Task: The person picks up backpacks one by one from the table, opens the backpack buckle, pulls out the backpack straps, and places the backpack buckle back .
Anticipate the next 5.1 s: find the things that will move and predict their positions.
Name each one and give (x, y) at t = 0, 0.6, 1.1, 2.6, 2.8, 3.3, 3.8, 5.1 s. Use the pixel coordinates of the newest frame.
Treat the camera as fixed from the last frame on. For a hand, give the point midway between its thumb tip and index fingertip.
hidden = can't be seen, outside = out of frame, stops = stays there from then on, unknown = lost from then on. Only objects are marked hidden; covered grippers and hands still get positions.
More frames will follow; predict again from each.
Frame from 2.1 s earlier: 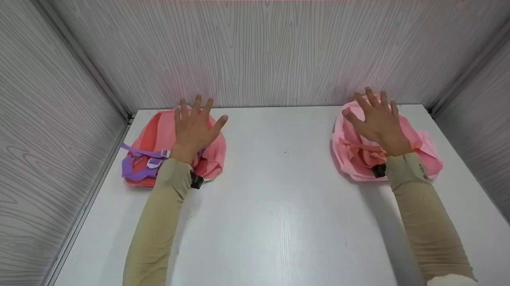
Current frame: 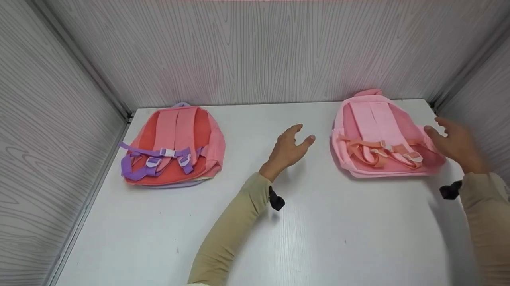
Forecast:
light pink backpack with orange straps: (382, 137) (382, 137) (382, 137) (370, 141) (365, 143) (355, 146) (343, 148) (309, 160)

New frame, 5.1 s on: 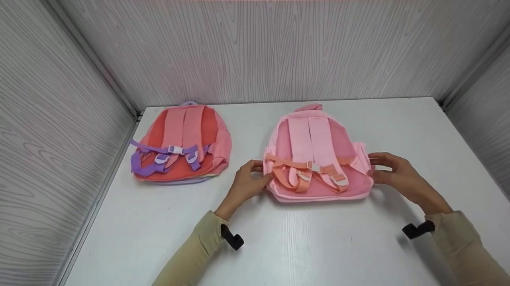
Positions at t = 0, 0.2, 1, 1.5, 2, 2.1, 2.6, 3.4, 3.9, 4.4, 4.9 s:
light pink backpack with orange straps: (315, 157) (312, 158) (297, 163) (293, 164) stops
left hand: (268, 166) (263, 167) (248, 171) (243, 173) (239, 164) (241, 163) (256, 161) (281, 164) (285, 166) (284, 170) (283, 172)
right hand: (363, 161) (358, 162) (345, 169) (341, 170) (343, 159) (340, 159) (322, 161) (302, 166) (292, 172) (288, 173) (288, 174)

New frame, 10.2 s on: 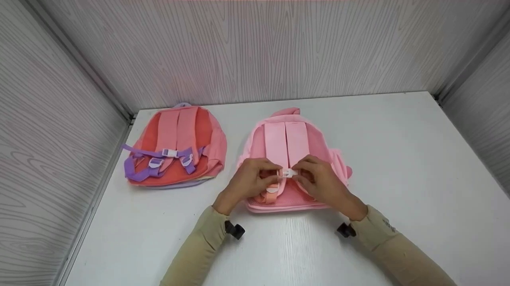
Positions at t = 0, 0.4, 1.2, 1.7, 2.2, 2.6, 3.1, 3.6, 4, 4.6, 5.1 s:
right hand: (288, 172) (289, 173) (288, 176) (288, 176) (286, 175) (283, 172) (279, 171) (278, 171) (279, 170) stops

